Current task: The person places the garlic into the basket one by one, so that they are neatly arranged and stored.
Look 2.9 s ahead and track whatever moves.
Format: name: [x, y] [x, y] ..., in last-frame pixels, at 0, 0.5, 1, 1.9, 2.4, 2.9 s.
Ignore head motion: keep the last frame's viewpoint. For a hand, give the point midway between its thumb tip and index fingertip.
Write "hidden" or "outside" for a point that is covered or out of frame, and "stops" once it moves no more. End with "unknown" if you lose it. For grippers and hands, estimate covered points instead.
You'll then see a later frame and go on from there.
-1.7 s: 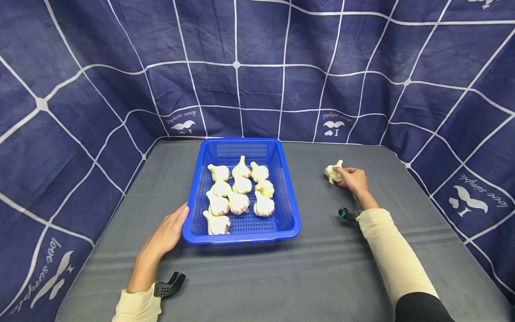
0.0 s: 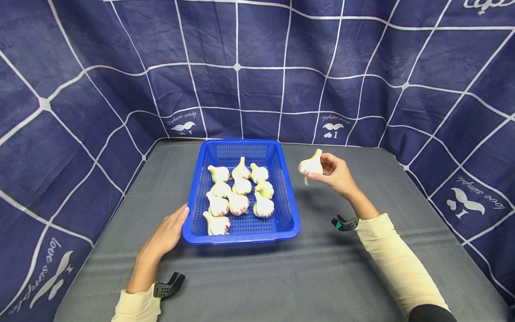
white garlic bulb: [311, 166] [299, 170] [279, 183] [254, 208] [242, 215] hidden
right hand: [311, 168] [297, 172] [277, 186] [250, 211] [242, 219] unknown

